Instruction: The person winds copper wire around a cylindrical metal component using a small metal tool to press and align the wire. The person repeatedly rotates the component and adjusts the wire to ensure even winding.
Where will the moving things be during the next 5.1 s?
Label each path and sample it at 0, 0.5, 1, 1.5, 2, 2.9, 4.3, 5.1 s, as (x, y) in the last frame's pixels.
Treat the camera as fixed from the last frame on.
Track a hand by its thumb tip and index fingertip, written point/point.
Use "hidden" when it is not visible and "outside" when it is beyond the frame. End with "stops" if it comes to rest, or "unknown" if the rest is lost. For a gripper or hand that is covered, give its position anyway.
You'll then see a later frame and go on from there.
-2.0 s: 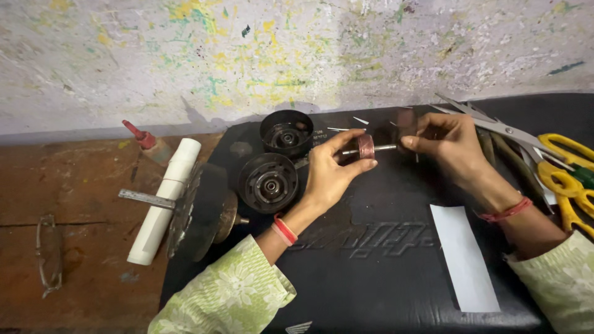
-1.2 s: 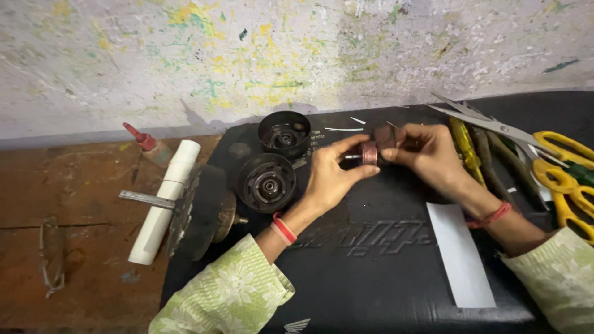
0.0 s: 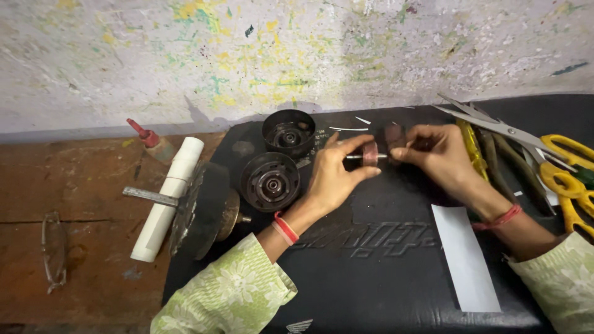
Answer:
reddish-brown sandpaper strip: (394, 141) (390, 143) (396, 136) (394, 138) (399, 137) (386, 142) (388, 142) (442, 102)
left hand: (377, 171)/(371, 139) (381, 173)/(373, 141) (375, 173)/(361, 138) (378, 172)/(366, 143) (374, 169)/(363, 139) (376, 169)/(367, 137) (380, 171)/(370, 138) (375, 165)/(359, 129)
right hand: (397, 152)/(399, 148) (393, 155)/(399, 153) (398, 147)/(400, 145) (393, 149)/(391, 139) (401, 147)/(402, 137) (394, 154)/(395, 144) (397, 152)/(401, 145) (443, 107)/(443, 104)

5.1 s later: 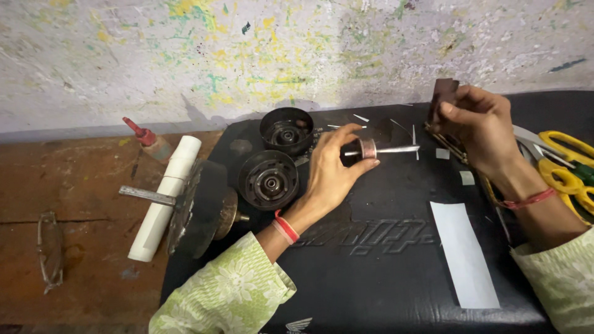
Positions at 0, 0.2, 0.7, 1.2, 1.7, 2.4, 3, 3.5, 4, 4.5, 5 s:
copper-colored cylindrical rotor with steel shaft: (368, 149) (371, 151) (370, 153) (372, 153) (371, 153) (369, 154) (366, 152) (368, 155) (373, 153) (368, 157) (372, 161)
reddish-brown sandpaper strip: (443, 100) (432, 102) (413, 112) (392, 137) (372, 146) (374, 144) (368, 144) (373, 150) (383, 139) (390, 151) (383, 147)
left hand: (376, 163)/(359, 128) (375, 165)/(362, 135) (375, 171)/(362, 141) (375, 171)/(363, 135) (374, 167)/(361, 137) (375, 168)/(362, 136) (373, 169)/(362, 136) (374, 170)/(362, 137) (374, 172)/(365, 137) (375, 174)/(369, 141) (378, 172)/(368, 151)
right hand: (444, 106)/(443, 102) (444, 114)/(433, 106) (439, 124)/(414, 115) (404, 139)/(392, 129) (379, 145)/(375, 131) (373, 148)/(374, 135) (371, 151)/(371, 138) (371, 155)/(372, 140) (382, 136)/(381, 132) (389, 144)/(383, 135) (386, 150)/(386, 146)

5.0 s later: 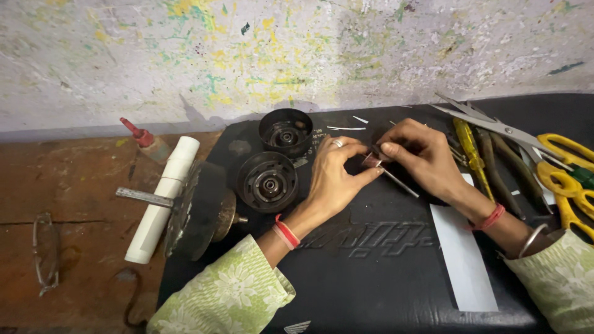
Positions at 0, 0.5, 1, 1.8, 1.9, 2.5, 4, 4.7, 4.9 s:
reddish-brown sandpaper strip: (382, 147) (381, 161) (380, 166) (392, 162) (384, 163) (393, 162) (384, 150) (383, 153) (378, 150)
right hand: (386, 149)/(386, 145) (381, 157)/(384, 155) (380, 160)/(383, 153) (382, 156)/(378, 154) (377, 161)/(379, 154) (383, 155)/(380, 153) (394, 146)/(388, 119) (385, 156)/(385, 150) (382, 153)/(384, 146)

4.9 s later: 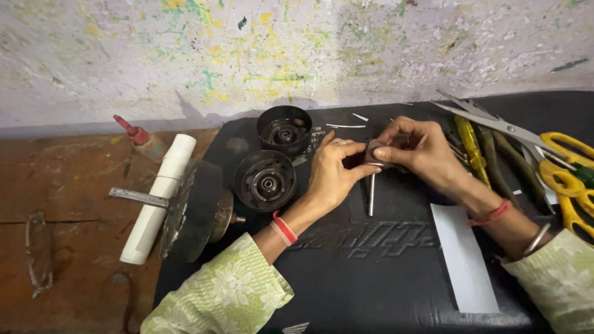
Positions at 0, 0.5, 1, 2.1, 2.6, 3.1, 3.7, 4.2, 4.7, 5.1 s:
reddish-brown sandpaper strip: (377, 150) (383, 152) (383, 150) (389, 155) (381, 151) (411, 132) (379, 155) (379, 156) (399, 138) (382, 143)
right hand: (380, 154)/(383, 147) (382, 152)/(383, 149) (382, 153)/(383, 148) (381, 151)/(380, 149) (380, 153)/(380, 149) (410, 115)/(408, 119) (378, 156)/(383, 150) (374, 155)/(385, 152) (396, 129)/(395, 128) (385, 155)/(383, 137)

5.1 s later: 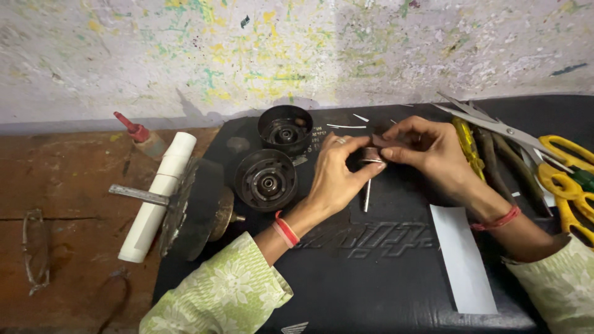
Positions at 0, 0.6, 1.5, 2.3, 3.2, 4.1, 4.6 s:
reddish-brown sandpaper strip: (385, 142) (383, 147) (377, 152) (379, 149) (415, 169) stops
right hand: (388, 154)/(386, 136) (383, 158)/(377, 142) (384, 162)/(378, 150) (383, 160)/(379, 145) (460, 118)/(459, 111) (462, 132)/(469, 122) (457, 147)/(465, 134)

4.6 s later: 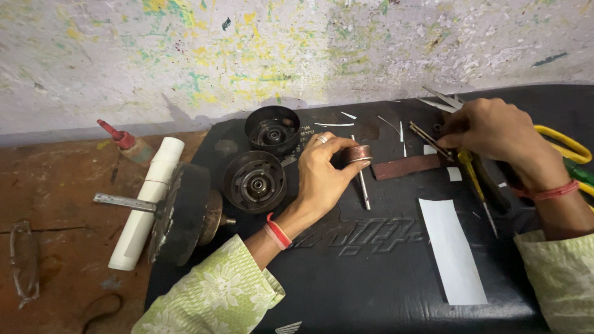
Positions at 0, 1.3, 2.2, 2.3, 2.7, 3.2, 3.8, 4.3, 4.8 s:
copper-colored cylindrical rotor with steel shaft: (358, 154) (355, 155) (344, 161) (343, 162) (339, 156) (334, 150) (338, 151) (342, 153) (345, 154)
small black spacer sleeve: hidden (400, 148) (397, 141) (394, 141) (393, 137) (395, 127) (385, 139) (371, 149) (364, 152)
left hand: (365, 163)/(355, 147) (359, 161)/(359, 144) (327, 178)/(360, 151) (325, 172)/(357, 149) (350, 174)/(338, 147) (351, 166)/(333, 133) (353, 169)/(335, 137) (354, 171)/(338, 138) (357, 173)/(341, 140)
right hand: (443, 144)/(452, 131) (404, 145)/(396, 142) (406, 139)/(393, 137) (405, 140)/(393, 138) (402, 135)/(391, 132) (400, 132)/(394, 123) (394, 145)/(392, 133) (379, 155)/(376, 142) (376, 158)/(376, 143)

